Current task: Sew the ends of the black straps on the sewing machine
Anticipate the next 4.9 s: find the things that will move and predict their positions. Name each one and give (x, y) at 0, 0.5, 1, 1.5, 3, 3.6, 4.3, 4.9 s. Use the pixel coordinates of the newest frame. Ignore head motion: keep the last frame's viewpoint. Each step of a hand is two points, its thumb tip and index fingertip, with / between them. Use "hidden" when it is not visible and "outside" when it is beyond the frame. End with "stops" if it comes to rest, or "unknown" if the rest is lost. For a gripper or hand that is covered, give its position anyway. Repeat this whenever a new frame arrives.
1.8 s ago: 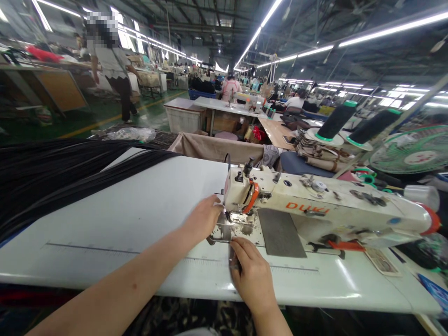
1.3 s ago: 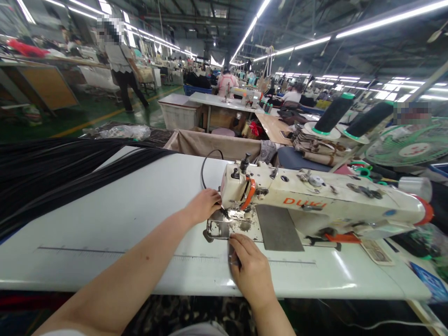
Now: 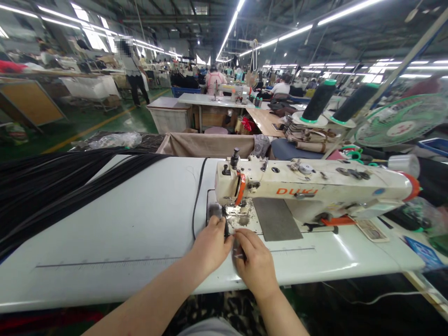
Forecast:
black strap: (193, 222) (187, 240) (157, 263) (160, 270) (152, 291) (233, 273) (229, 272) (231, 265)
metal thread snips: (237, 251) (239, 247) (279, 242) (306, 168) (264, 279) (246, 321) (245, 281) (235, 271)
left hand: (228, 235)/(226, 222) (230, 253)/(227, 229) (228, 261)/(226, 231) (226, 263)/(230, 247) (231, 280)/(226, 283) (241, 286)/(228, 296) (231, 292)/(224, 300) (232, 292)/(223, 298)
right hand: (244, 251)/(232, 234) (246, 249)/(235, 235) (276, 226)/(265, 212) (296, 164)/(298, 163) (243, 275)/(246, 283) (231, 320)/(229, 335) (250, 287)/(243, 281) (237, 274)/(236, 276)

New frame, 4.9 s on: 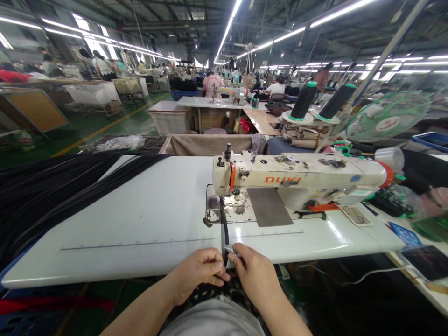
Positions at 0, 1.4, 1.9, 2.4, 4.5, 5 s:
black strap: (227, 243) (225, 235) (223, 221) (221, 212) hidden hidden
left hand: (228, 261)/(221, 270) (186, 284)/(177, 294) unknown
right hand: (233, 253)/(233, 255) (242, 273)/(215, 249) (225, 238)/(218, 230) (222, 230)/(219, 219) (385, 320)/(390, 328) (321, 305)/(318, 311)

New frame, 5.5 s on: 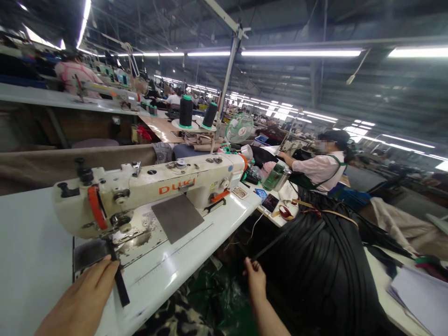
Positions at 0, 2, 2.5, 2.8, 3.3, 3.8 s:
black strap: (119, 280) (76, 179) (83, 183) (87, 185) (93, 189) (76, 197)
black strap: (277, 239) hidden (124, 279) (122, 272) (120, 267) (113, 258)
metal thread snips: hidden hidden (139, 290) (135, 281) (134, 275) (135, 270)
left hand: (107, 279)/(120, 260) (95, 238)/(102, 225) unknown

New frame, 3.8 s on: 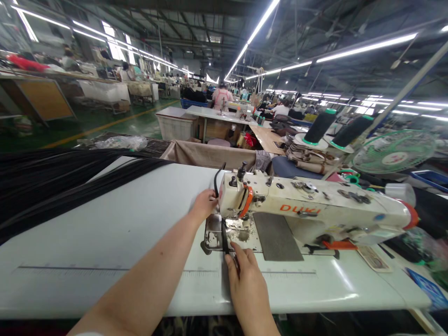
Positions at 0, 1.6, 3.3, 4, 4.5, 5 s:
black strap: (216, 182) (159, 207) hidden hidden hidden hidden
black strap: (225, 241) (222, 234) (224, 234) (225, 254) (225, 275) (224, 256)
metal thread snips: (236, 264) (208, 254) (222, 270) (230, 270) (237, 267) (240, 268)
left hand: (218, 200)/(218, 200) (155, 245)/(159, 246) (70, 241)/(79, 229) (218, 256)/(226, 241) (227, 268)/(227, 238) (230, 269)/(226, 236)
right hand: (232, 255)/(230, 241) (194, 252)/(203, 257) (232, 269)/(225, 244) (232, 271)/(229, 248) (243, 267)/(237, 251) (240, 264)/(236, 251)

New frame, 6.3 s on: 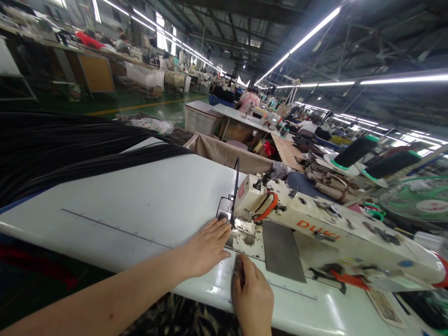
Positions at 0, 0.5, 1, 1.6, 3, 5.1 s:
black strap: (235, 187) (237, 178) (240, 172) (218, 169) (207, 211) (211, 258)
left hand: (232, 254)/(232, 230) (229, 244)/(233, 226) (226, 216)/(232, 216) (230, 215)/(234, 211) (231, 247)/(232, 236) (213, 250)/(216, 243)
right hand: (241, 266)/(240, 256) (244, 270)/(240, 256) (245, 274)/(240, 258) (245, 274)/(240, 261) (243, 276)/(239, 260) outside

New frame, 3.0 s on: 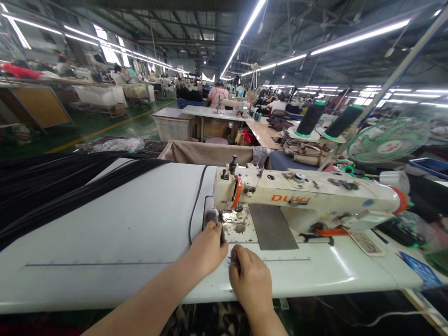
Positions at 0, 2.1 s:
black strap: (193, 215) (211, 257)
left hand: (224, 240)/(223, 229) (211, 249)/(213, 241)
right hand: (240, 262)/(234, 250) outside

